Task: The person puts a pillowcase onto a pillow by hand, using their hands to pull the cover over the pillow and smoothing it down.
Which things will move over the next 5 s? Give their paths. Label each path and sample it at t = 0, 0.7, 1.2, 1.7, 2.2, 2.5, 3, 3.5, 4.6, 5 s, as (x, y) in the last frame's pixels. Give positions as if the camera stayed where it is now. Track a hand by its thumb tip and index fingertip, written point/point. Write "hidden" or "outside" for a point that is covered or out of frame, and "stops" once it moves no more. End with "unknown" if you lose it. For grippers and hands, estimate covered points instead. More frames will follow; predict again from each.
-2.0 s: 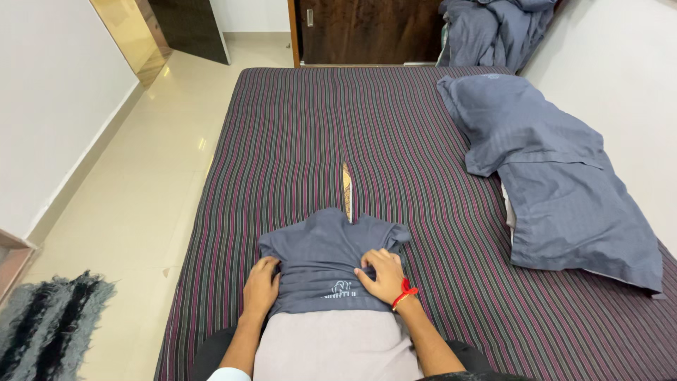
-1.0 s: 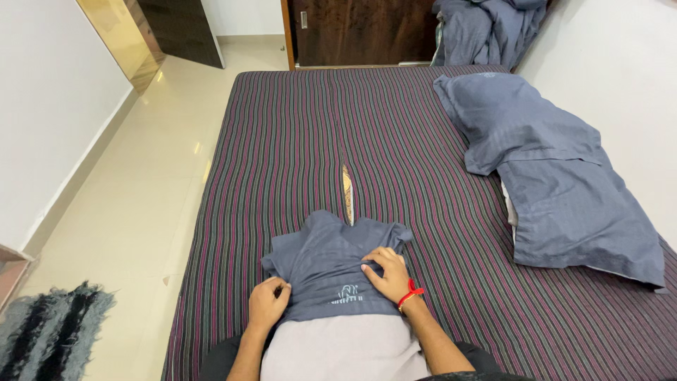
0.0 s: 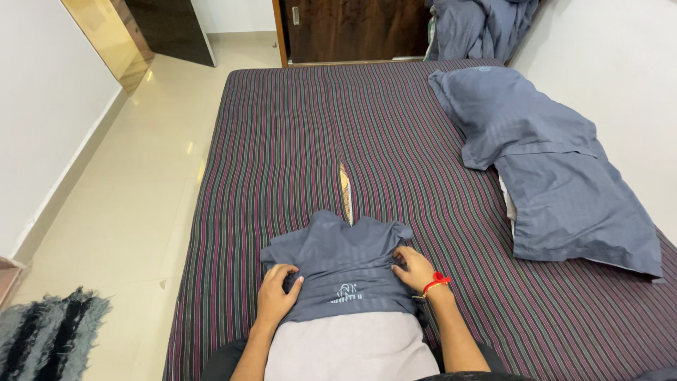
blue-grey pillowcase with white logo: (338, 267) (342, 269) (341, 269) (341, 253) (341, 248) (345, 253) (345, 264) (343, 267) (337, 266) (336, 268)
pale pinkish-grey pillow: (346, 332) (345, 334) (347, 329) (342, 313) (340, 306) (346, 314) (339, 332) (345, 338) stops
left hand: (301, 279)/(295, 270) (308, 269)/(295, 262) (357, 245)/(354, 235) (344, 213)/(342, 207) (336, 206)/(334, 202) (342, 214)/(339, 209) (308, 290)/(302, 277) (299, 311)/(295, 286) (293, 291)/(285, 293) (296, 290)/(290, 293)
right hand: (392, 268)/(395, 257) (400, 276)/(400, 276) (394, 276)/(395, 274) (389, 271)/(391, 270) (392, 283)/(401, 291) (395, 277)/(403, 274) (402, 295)/(403, 296) (394, 282)/(394, 278) (376, 292)/(387, 297) (382, 284)/(390, 291)

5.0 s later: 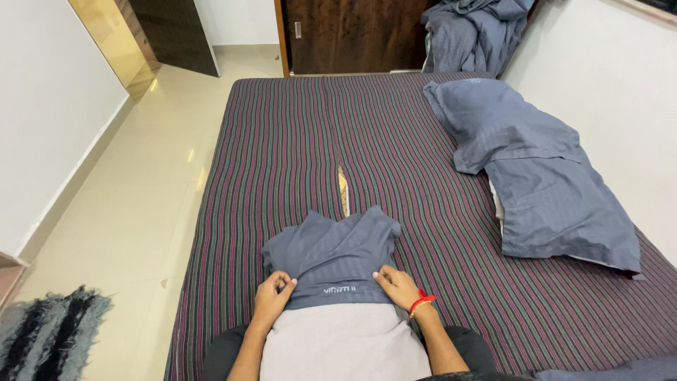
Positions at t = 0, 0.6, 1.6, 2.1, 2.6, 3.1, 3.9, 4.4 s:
left hand: (295, 281)/(289, 283) (298, 285)/(297, 270) (298, 280)/(296, 279) (291, 280)/(291, 276) (281, 256)/(281, 259) (260, 221)/(269, 224) (273, 266)/(266, 248) (284, 289)/(285, 285)
right hand: (375, 275)/(384, 282) (375, 276)/(378, 273) (384, 273)/(381, 270) (388, 270)/(388, 270) (390, 257)/(406, 251) (410, 220)/(409, 222) (377, 266)/(379, 249) (388, 262)/(387, 262)

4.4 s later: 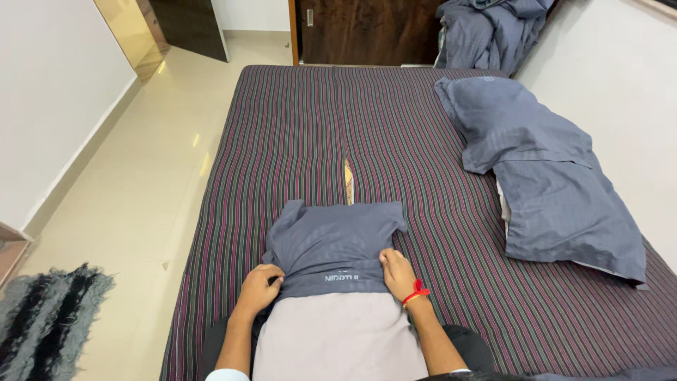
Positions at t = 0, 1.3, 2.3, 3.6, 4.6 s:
left hand: (281, 279)/(282, 275) (292, 261)/(292, 259) (299, 253)/(298, 249) (272, 243)/(264, 240) (286, 284)/(287, 281)
right hand: (384, 257)/(383, 257) (374, 259)/(374, 259) (362, 260)/(367, 259) (359, 263)/(367, 266) (365, 259)/(369, 262)

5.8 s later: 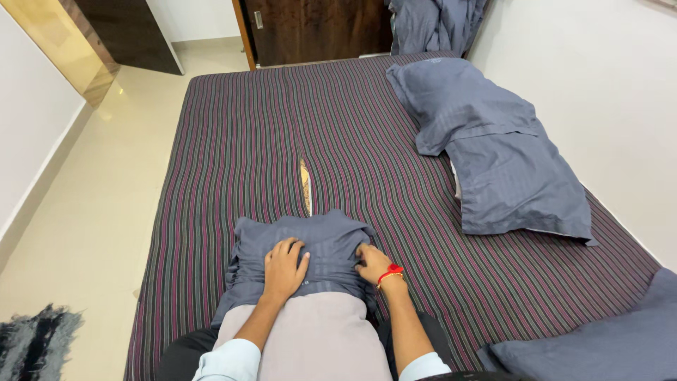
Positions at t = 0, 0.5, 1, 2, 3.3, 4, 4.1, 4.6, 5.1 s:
blue-grey pillowcase with white logo: (307, 257) (308, 255) (304, 238) (304, 239) (302, 241) (304, 250) (303, 247) (303, 253) (304, 258)
pale pinkish-grey pillow: (310, 319) (313, 317) (311, 301) (312, 297) (310, 298) (300, 319) (301, 316) (297, 329) (300, 336)
left hand: (307, 256)/(302, 244) (327, 230)/(318, 206) (309, 203)/(305, 194) (307, 200)/(303, 193) (314, 202)/(311, 199) (257, 268)/(256, 259) (255, 269)/(254, 257) (254, 254)/(258, 253) (255, 254)/(262, 248)
right hand: (360, 268)/(363, 260) (359, 257)/(362, 257) (353, 254)/(359, 259) (352, 273)/(362, 281) (349, 273)/(349, 271) (335, 284)/(338, 286) (335, 281)/(337, 279) (292, 303)/(294, 294) (249, 325)/(254, 314)

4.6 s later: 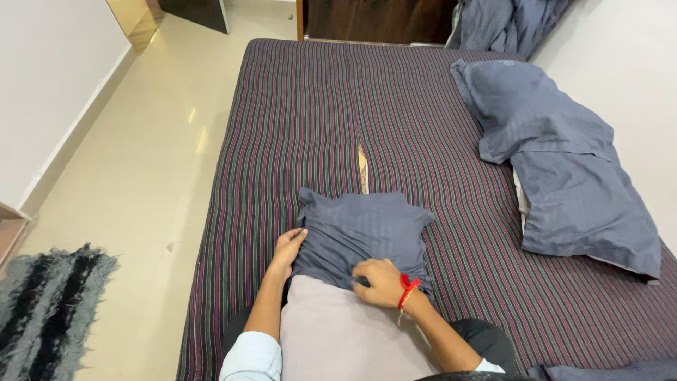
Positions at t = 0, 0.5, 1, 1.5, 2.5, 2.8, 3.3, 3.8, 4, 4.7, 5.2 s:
left hand: (306, 231)/(307, 230) (310, 232)/(315, 227) (301, 273)/(298, 274) (306, 268)/(306, 256) (308, 252)/(308, 248) (308, 239)/(308, 232) (299, 251)/(301, 241) (302, 263)/(305, 258) (302, 255)/(302, 247) (317, 247)/(313, 235) (318, 251)/(315, 243)
right hand: (356, 288)/(355, 279) (312, 303)/(315, 292) (316, 283)/(321, 280) (333, 264)/(334, 243) (340, 259)/(342, 259) (335, 264)/(340, 263) (340, 257)/(341, 257) (343, 251)/(345, 250) stops

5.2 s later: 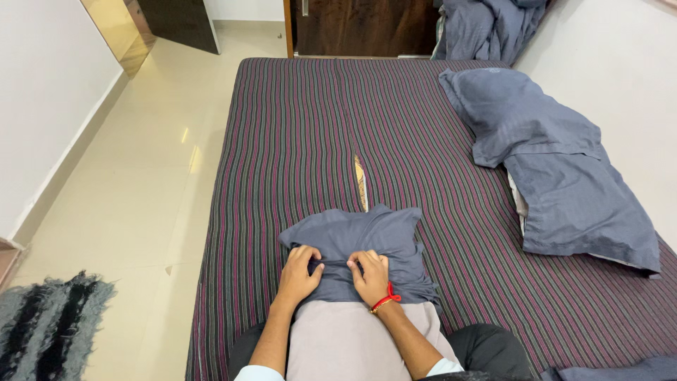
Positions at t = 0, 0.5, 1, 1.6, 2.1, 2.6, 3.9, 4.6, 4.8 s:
blue-grey pillowcase with white logo: (357, 254) (354, 253) (350, 252) (361, 259) (360, 255) (376, 261) (350, 224) (351, 239) (360, 238)
pale pinkish-grey pillow: (360, 325) (358, 321) (351, 314) (355, 319) (363, 327) (373, 336) (362, 301) (361, 307) (369, 310)
left hand: (321, 265)/(317, 258) (299, 249)/(296, 246) (308, 234)/(313, 238) (308, 282)/(304, 291) (328, 279)/(326, 266) (347, 287)/(343, 274) (306, 252)/(291, 234) (321, 282)/(309, 278) (342, 295)/(332, 267)
right hand: (349, 262)/(350, 262) (352, 261)/(355, 260) (329, 209)/(341, 204) (352, 202)/(360, 212) (381, 281)/(385, 269) (391, 295)/(393, 294) (412, 251)/(416, 234) (401, 269)/(402, 260) (397, 285)/(398, 277)

